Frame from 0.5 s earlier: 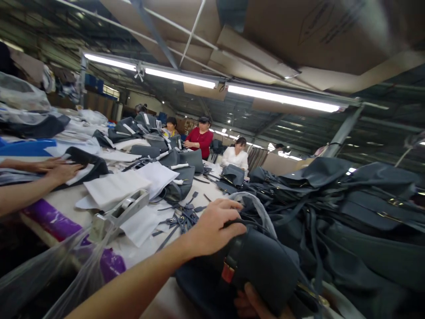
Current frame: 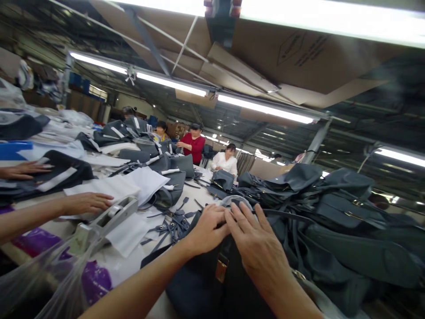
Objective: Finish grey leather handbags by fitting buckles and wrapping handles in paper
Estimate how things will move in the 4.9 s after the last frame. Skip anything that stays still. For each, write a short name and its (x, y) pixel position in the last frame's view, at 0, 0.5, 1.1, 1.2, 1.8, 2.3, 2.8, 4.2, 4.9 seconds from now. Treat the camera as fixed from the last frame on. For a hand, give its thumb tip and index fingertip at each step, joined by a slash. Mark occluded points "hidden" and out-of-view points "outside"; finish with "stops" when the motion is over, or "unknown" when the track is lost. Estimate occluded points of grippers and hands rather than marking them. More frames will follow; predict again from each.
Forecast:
grey leather handbag: (222, 279) (222, 270) (225, 275) (225, 272) (231, 282) (226, 293) (231, 302) (233, 300) (230, 298)
grey leather strap tag with gold ring: hidden (250, 230) (248, 234) (248, 229) (239, 225) (231, 215) (251, 222) (239, 234) (238, 233)
right hand: (244, 236)/(225, 222) (240, 221)/(236, 229) (242, 225)/(238, 225) (244, 219)/(238, 219) (232, 222)/(233, 227) (231, 230)/(230, 222) (240, 235)/(238, 229) (244, 239)/(241, 229) (238, 245)/(235, 241)

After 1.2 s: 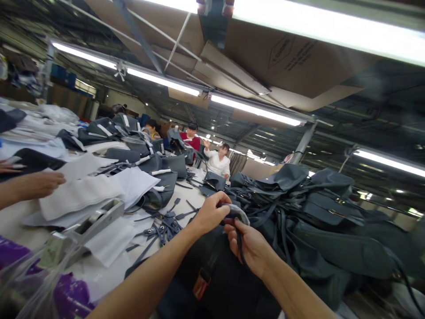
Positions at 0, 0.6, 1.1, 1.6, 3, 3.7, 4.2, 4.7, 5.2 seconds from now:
grey leather handbag: (214, 279) (220, 291) (214, 303) (219, 313) (222, 310) (218, 308) (222, 307) (223, 310) (221, 304)
grey leather strap tag with gold ring: (238, 232) (229, 228) (220, 218) (241, 225) (228, 238) (228, 237) (230, 239) (237, 251) (229, 248)
left hand: (227, 206)/(229, 206) (228, 204)/(233, 206) (221, 222)/(216, 216) (239, 229)/(239, 229) (224, 249)/(223, 239) (228, 256)/(226, 248) (223, 251)/(222, 247) (234, 253)/(226, 255) (232, 240)/(225, 243)
right hand: (234, 222)/(228, 222) (221, 226)/(223, 231) (220, 234)/(220, 225) (229, 239)/(228, 232) (233, 243)/(231, 233) (227, 250)/(225, 245) (230, 254)/(232, 241) (233, 264)/(235, 260) (224, 255)/(223, 262)

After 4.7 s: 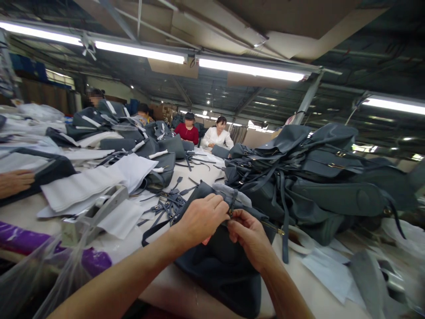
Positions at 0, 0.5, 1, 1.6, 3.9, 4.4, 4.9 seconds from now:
grey leather handbag: (220, 257) (219, 253) (217, 250) (216, 246) (223, 229) stops
grey leather strap tag with gold ring: (231, 211) (224, 209) (224, 210) (209, 223) (222, 194) stops
left hand: (228, 213)/(221, 216) (227, 203)/(220, 206) (225, 204)/(220, 210) (223, 188)/(221, 191) (224, 201)/(223, 212) stops
right hand: (227, 222)/(229, 219) (219, 216)/(220, 222) (221, 218)/(220, 222) (207, 231)/(205, 238) (316, 268)/(320, 266) (320, 277)/(320, 273) (322, 274)/(323, 282)

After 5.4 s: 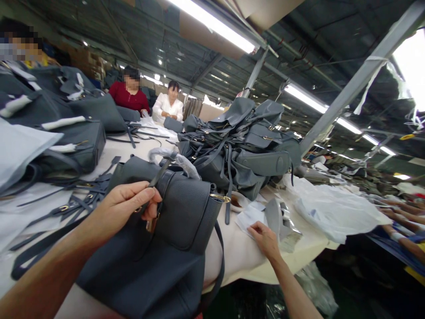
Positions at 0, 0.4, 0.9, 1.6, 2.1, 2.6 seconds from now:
grey leather handbag: (153, 237) (150, 241) (149, 243) (146, 246) (136, 256) (108, 308)
grey leather strap tag with gold ring: (154, 182) (153, 182) (151, 183) (148, 186) (129, 204) hidden
small white wrapping paper: (252, 217) (251, 217) (250, 216) (248, 218) (219, 276) (141, 245)
left hand: (157, 192)/(158, 204) (155, 192)/(157, 205) (156, 192)/(158, 205) (153, 194)/(154, 208) (145, 191)/(141, 203) (96, 212)/(110, 212)
right hand: (249, 227)/(251, 233) (250, 222)/(247, 224) (247, 228)/(254, 234) (249, 215)/(248, 217) (222, 287)/(221, 274) (110, 236)/(131, 219)

